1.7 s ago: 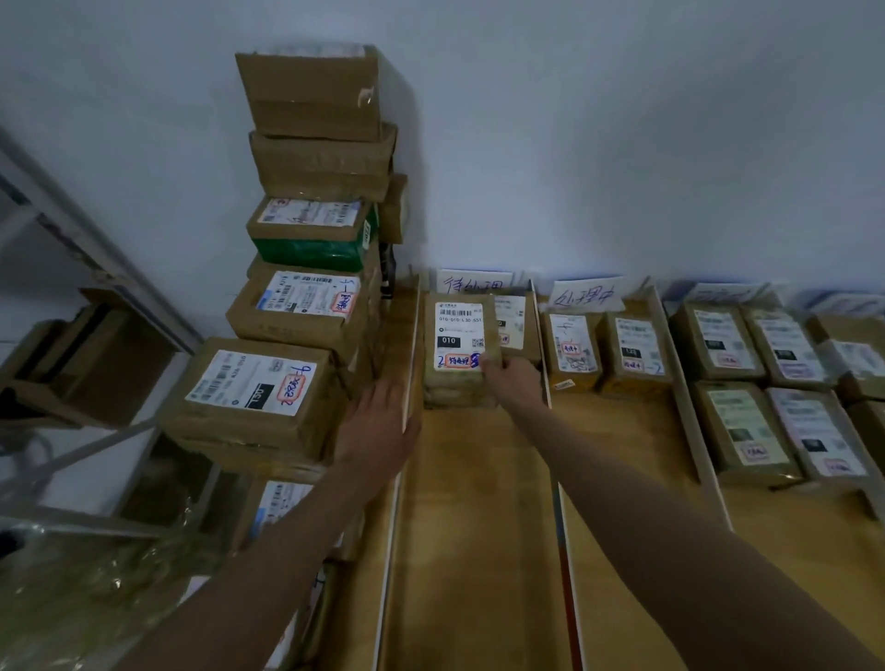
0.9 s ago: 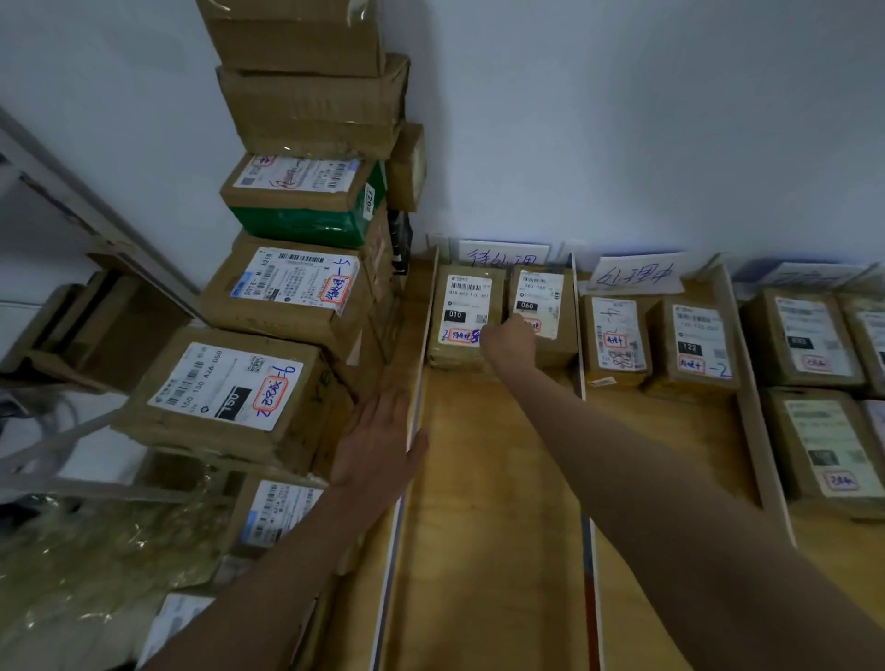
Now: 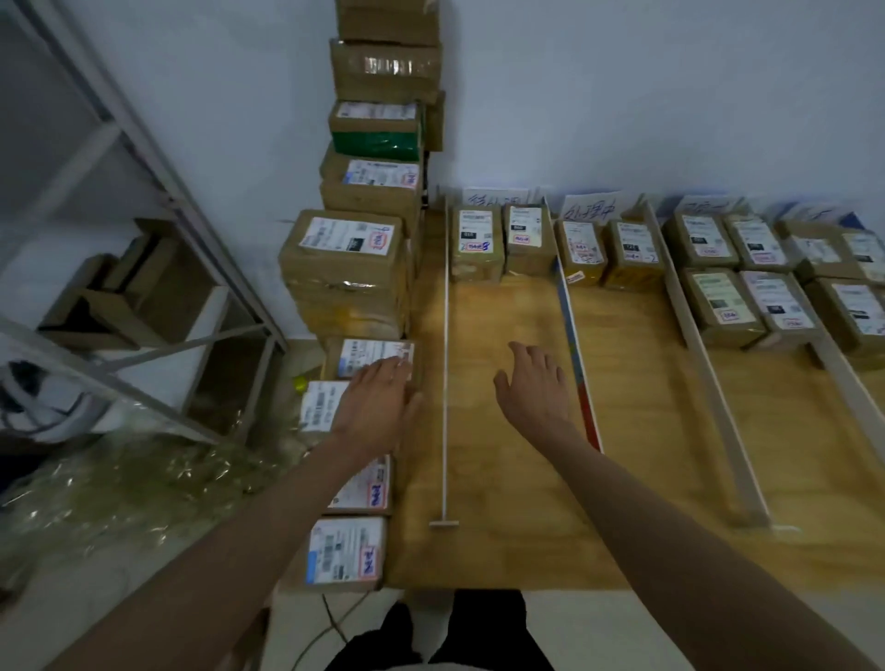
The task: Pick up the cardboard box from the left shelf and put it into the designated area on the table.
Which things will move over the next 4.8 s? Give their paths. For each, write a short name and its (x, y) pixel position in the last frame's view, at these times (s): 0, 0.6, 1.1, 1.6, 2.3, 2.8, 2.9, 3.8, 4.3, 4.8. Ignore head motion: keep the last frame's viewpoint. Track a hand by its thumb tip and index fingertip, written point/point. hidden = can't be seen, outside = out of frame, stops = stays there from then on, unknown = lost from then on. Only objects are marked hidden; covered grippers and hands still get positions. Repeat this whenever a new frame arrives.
small cardboard box with white 070 label: (325, 407) (346, 418) (350, 400) (413, 392) (622, 442) (695, 426) (690, 414) (594, 304) (588, 291) (590, 292)
left hand: (419, 387)/(409, 360) (311, 435)/(295, 418) (325, 395)/(313, 366) (367, 373)/(362, 344) (530, 433)/(516, 392) (615, 432)/(586, 392) (616, 421)/(584, 383) (557, 312)/(536, 294) (546, 316)/(525, 300) (565, 309)/(538, 286)
right hand: (500, 369)/(514, 340) (386, 423)/(386, 391) (369, 401)/(379, 403) (427, 402)/(430, 411) (652, 456)/(641, 475) (725, 434)/(712, 454) (722, 418)/(709, 439) (612, 303)/(608, 317) (614, 288)/(617, 297) (675, 274)/(677, 268)

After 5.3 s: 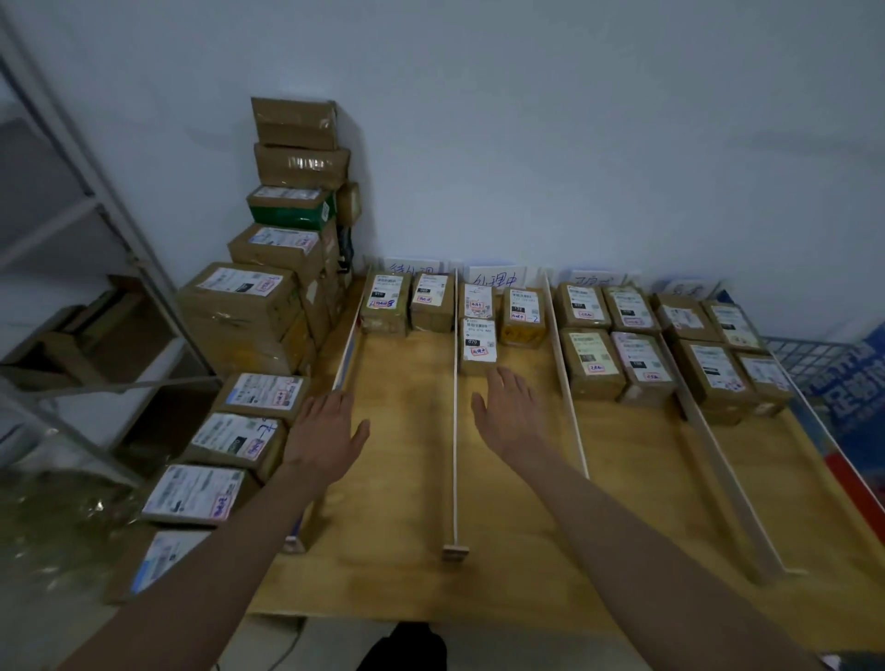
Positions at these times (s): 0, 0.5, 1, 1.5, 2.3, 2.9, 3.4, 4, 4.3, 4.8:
small cardboard box with white barcode label: (198, 494) (198, 494) (198, 494) (202, 498) (174, 463) (221, 443) (313, 437) (387, 380) (377, 365) (366, 340)
left hand: (366, 418)/(350, 393) (247, 482)/(230, 457) (136, 505)/(131, 483) (148, 502)/(150, 495) (141, 442)/(142, 433) (217, 414)/(225, 375) (259, 409)/(267, 380) (318, 368)/(314, 349) (326, 370)/(317, 353) (319, 384)/(310, 367)
right hand: (478, 391)/(488, 370) (385, 438)/(399, 410) (254, 484)/(276, 458) (219, 497)/(229, 500) (192, 447)/(214, 446) (220, 448)/(215, 459) (321, 444)/(313, 453) (392, 378)/(397, 392) (382, 362)/(390, 376) (369, 341)/(382, 354)

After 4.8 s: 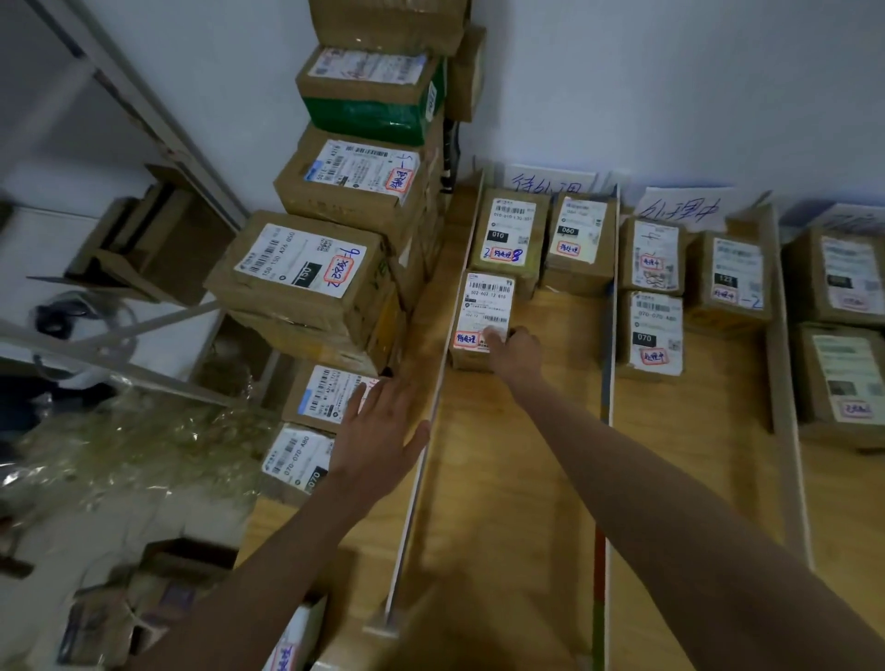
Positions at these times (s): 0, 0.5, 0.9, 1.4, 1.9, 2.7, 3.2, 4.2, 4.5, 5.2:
small cardboard box with blue-and-white label: (295, 638) (295, 638) (295, 638) (295, 638) (284, 625) (297, 604) (265, 629) (484, 559) (542, 551) (584, 366)
left hand: (423, 418)/(409, 379) (388, 430)/(379, 390) (293, 500)/(290, 450) (195, 621)/(197, 577) (228, 643)/(226, 586) (271, 620)/(270, 612) (235, 645)/(229, 636) (487, 569)/(452, 564) (550, 554)/(520, 549) (586, 355)/(564, 368)
right hand: (488, 326)/(503, 338) (510, 353)/(531, 338) (454, 473)/(477, 435) (326, 608)/(345, 565) (297, 656)/(314, 632) (287, 655)/(321, 637) (328, 624)/(352, 584) (657, 620)/(684, 567) (732, 601)/(753, 548) (742, 425)/(759, 390)

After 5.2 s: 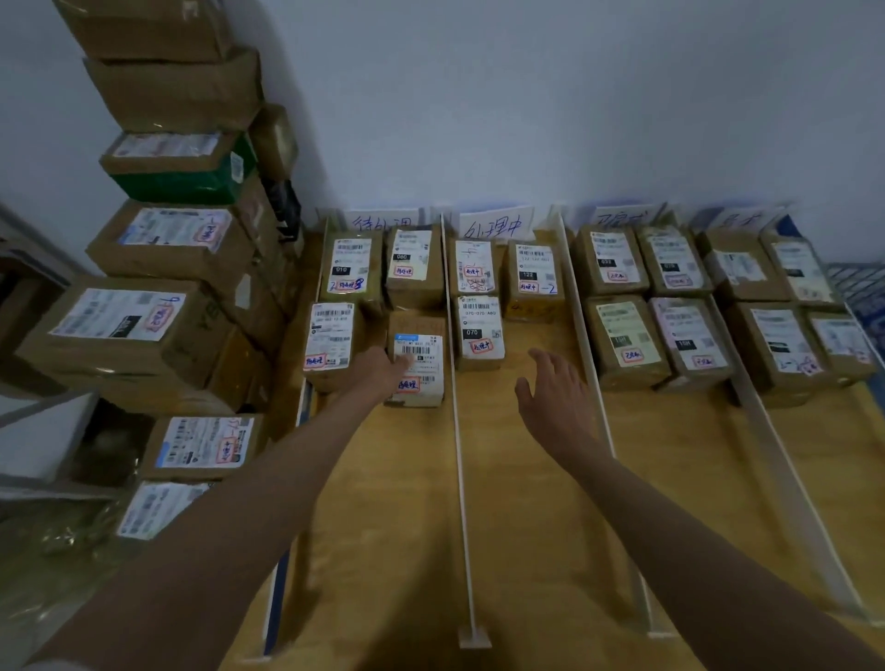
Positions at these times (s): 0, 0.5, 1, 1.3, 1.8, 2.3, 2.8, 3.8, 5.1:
small cardboard box with blue-and-white label: (416, 361) (417, 332) stops
flat cardboard box with blue-and-white label: (169, 242) (169, 242) (169, 242) (169, 242) (169, 242) (169, 242) (169, 242) (142, 205) (300, 355)
left hand: (411, 351)/(400, 367) (411, 325)/(403, 336) (417, 328)/(394, 325) (402, 366)/(378, 342) (251, 470)/(223, 441) (36, 428)/(18, 395) (48, 264)/(40, 250) (66, 196)/(87, 206) (215, 332)/(224, 295)
right hand: (525, 377)/(535, 349) (524, 370)/(529, 347) (522, 354)/(531, 326) (510, 361)/(522, 329) (419, 421)/(430, 375) (230, 372)/(255, 328) (176, 270)/(206, 245) (177, 206)/(194, 203) (300, 364)/(333, 373)

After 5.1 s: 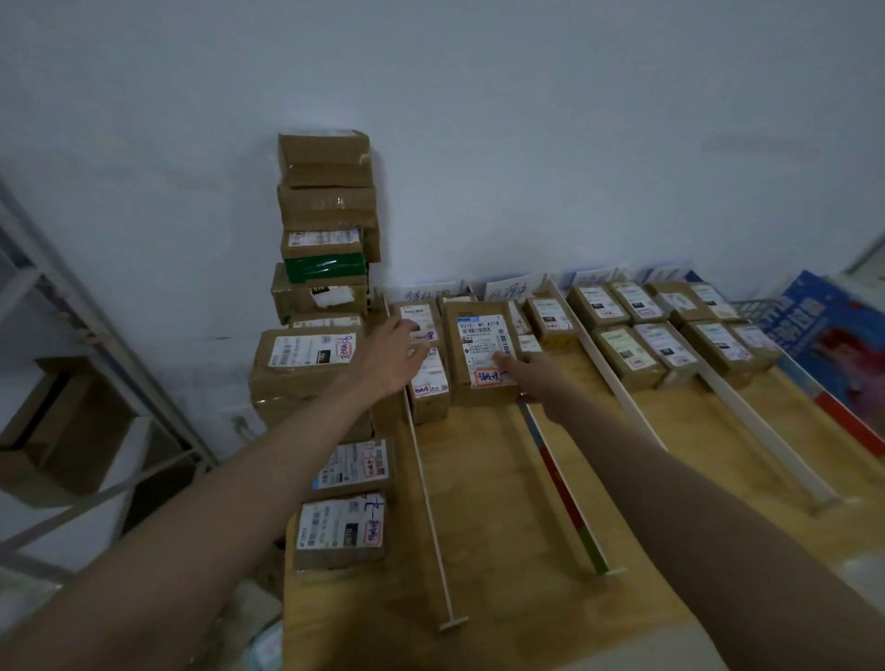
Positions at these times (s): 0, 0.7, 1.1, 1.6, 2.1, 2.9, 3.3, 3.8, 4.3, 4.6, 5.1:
flat cardboard box with blue-and-white label: (484, 351) (470, 452) (451, 452) stops
larger cardboard box with label marked blue 9: (307, 362) (307, 362) (307, 362) (307, 362) (307, 362) (314, 363) (316, 353) (331, 364) (354, 383) (415, 382) (571, 424)
left hand: (429, 342)/(416, 323) (416, 453)/(398, 433) (409, 458)/(391, 439) (403, 466)/(386, 447) (371, 452)/(348, 435) (266, 370)/(238, 367) (287, 344)/(262, 354) (306, 340)/(283, 332) (333, 347)/(311, 331) (361, 349)/(347, 340) (490, 432)/(476, 404)
right hand: (494, 352)/(500, 366) (483, 454)/(487, 463) (463, 454)/(474, 459) (460, 447)/(469, 457) (472, 409)/(474, 398) (349, 354)/(354, 352) (347, 354)/(368, 339) (378, 346)/(397, 355) (380, 381)/(382, 387) (436, 382)/(440, 394) (596, 429)/(597, 448)

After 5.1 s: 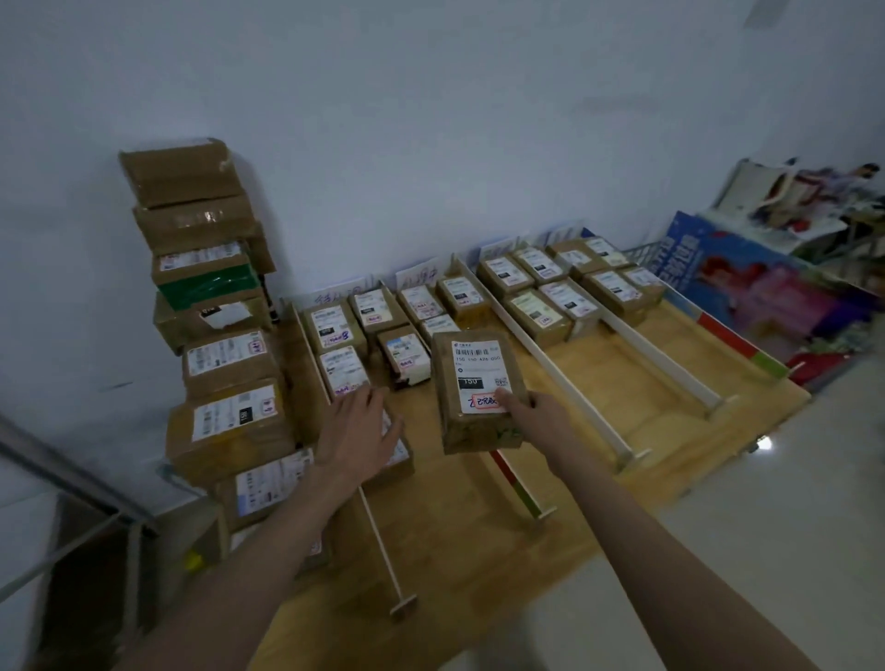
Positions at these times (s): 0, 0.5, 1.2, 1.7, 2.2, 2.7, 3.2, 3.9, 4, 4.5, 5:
larger cardboard box with label marked blue 9: (478, 387) (607, 383) (637, 357) (600, 356) (583, 357) (586, 357) (586, 357) (586, 357) (586, 357) (586, 357) hidden
left hand: (401, 412)/(387, 389) (553, 399)/(527, 377) (594, 363)/(573, 353) (574, 354)/(552, 342) (574, 367)/(549, 357) (575, 350)/(546, 339) (532, 400)/(495, 390) (391, 529)/(339, 511) (369, 523)/(318, 504) (246, 438)/(207, 424) (186, 310)/(160, 295)
right hand: (497, 386)/(504, 404) (640, 379)/(638, 392) (663, 352)/(661, 365) (623, 351)/(622, 360) (606, 355)/(604, 360) (617, 310)/(605, 301) (568, 335)/(546, 321) (457, 431)/(438, 402) (437, 425)/(420, 396) (322, 366)/(315, 341) (274, 267)/(278, 251)

